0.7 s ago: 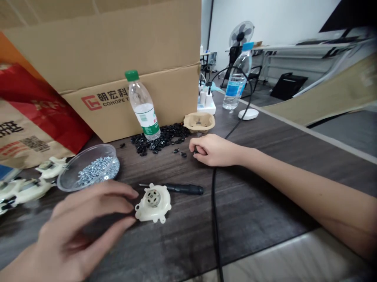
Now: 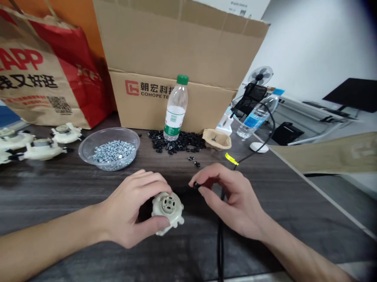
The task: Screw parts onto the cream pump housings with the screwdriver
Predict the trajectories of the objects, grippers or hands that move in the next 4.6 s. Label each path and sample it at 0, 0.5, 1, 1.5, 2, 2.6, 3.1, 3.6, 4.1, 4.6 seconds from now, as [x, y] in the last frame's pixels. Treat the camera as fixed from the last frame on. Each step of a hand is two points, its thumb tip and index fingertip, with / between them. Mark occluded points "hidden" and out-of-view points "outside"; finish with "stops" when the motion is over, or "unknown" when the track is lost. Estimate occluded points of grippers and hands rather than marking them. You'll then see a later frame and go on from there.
black-handled screwdriver: [184, 190] [184, 190] [184, 190] [181, 183] [193, 178] [196, 171] [195, 184] stops
small black plastic clip: [196, 186] [189, 197] [178, 220] [156, 174] [160, 174] [157, 178] [158, 178] [158, 177] [157, 178] [157, 174]
left hand: [168, 219]/[174, 198] [167, 211]/[170, 191] [169, 224]/[179, 216] [160, 175]/[152, 175] [163, 177]/[164, 171] [165, 185]/[163, 178] [163, 183]/[159, 177] [163, 183]/[159, 177] [164, 184]/[159, 178] [161, 179]/[162, 172]
right hand: [200, 190]/[199, 184] [190, 203]/[192, 199] [183, 224]/[184, 217] [197, 186]/[191, 181] [207, 185]/[204, 181] [198, 174]/[196, 181] [193, 186]/[193, 194] [193, 185]/[193, 193] [191, 186]/[192, 196] [198, 183]/[202, 199]

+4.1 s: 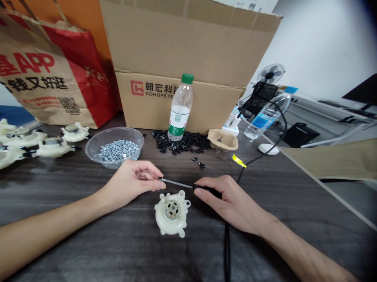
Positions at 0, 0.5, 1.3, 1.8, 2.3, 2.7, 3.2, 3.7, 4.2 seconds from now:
right hand: [195, 189]/[196, 199] [203, 186]/[207, 203] [204, 198]/[200, 193] [201, 193]/[212, 199] [201, 195]/[200, 199] [210, 199]/[203, 195] [202, 191]/[209, 208] [206, 193]/[204, 188] [199, 192]/[203, 203]

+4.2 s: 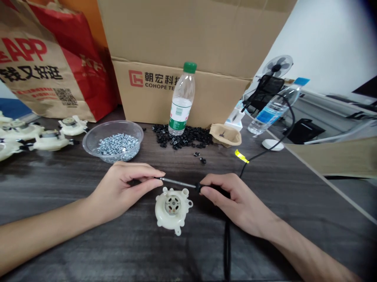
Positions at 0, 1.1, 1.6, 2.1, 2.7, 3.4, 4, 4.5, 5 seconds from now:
left hand: [160, 183]/[166, 178] [162, 181]/[165, 177] [161, 175]/[164, 173] [162, 180]/[167, 178] stops
right hand: [200, 187]/[204, 199] [196, 191]/[204, 189] [200, 188]/[203, 192] [202, 186]/[216, 206] [200, 191]/[209, 199] [199, 192]/[208, 189] [205, 190]/[211, 202] [206, 191]/[207, 198] [205, 186]/[210, 202]

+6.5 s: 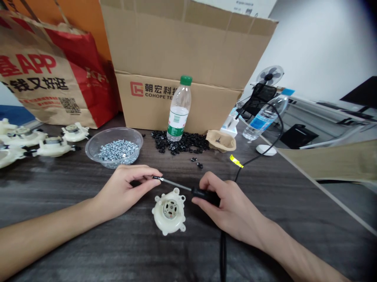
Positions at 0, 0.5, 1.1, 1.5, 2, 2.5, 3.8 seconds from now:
right hand: [196, 197]/[200, 192] [194, 195]/[200, 191] [192, 197]/[202, 195] [194, 192]/[202, 193] [195, 193]/[202, 193] [194, 196]/[198, 191] [197, 193]/[203, 201]

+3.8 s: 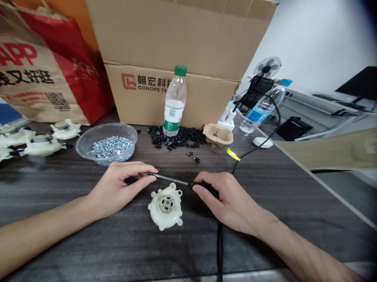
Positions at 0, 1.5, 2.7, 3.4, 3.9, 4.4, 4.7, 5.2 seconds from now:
black-handled screwdriver: [193, 186] [197, 178] [198, 177] [199, 175] [216, 182] [205, 204] [210, 203] [210, 182]
small silver screw: [156, 175] [159, 179] hidden hidden [153, 180] [170, 182] [180, 183] [197, 185]
left hand: [154, 177]/[158, 174] [153, 176]/[154, 174] [147, 185]/[157, 188] [149, 178]/[157, 170] [152, 183]/[157, 178] [186, 202]/[200, 206] [179, 210]/[185, 191] [173, 227]/[173, 195]
right hand: [194, 187]/[200, 195] [195, 182]/[199, 176] [197, 182]/[199, 176] [197, 179]/[198, 173] [203, 183]/[213, 191] [193, 216]/[195, 204] [194, 204]/[198, 203] [202, 187]/[205, 190]

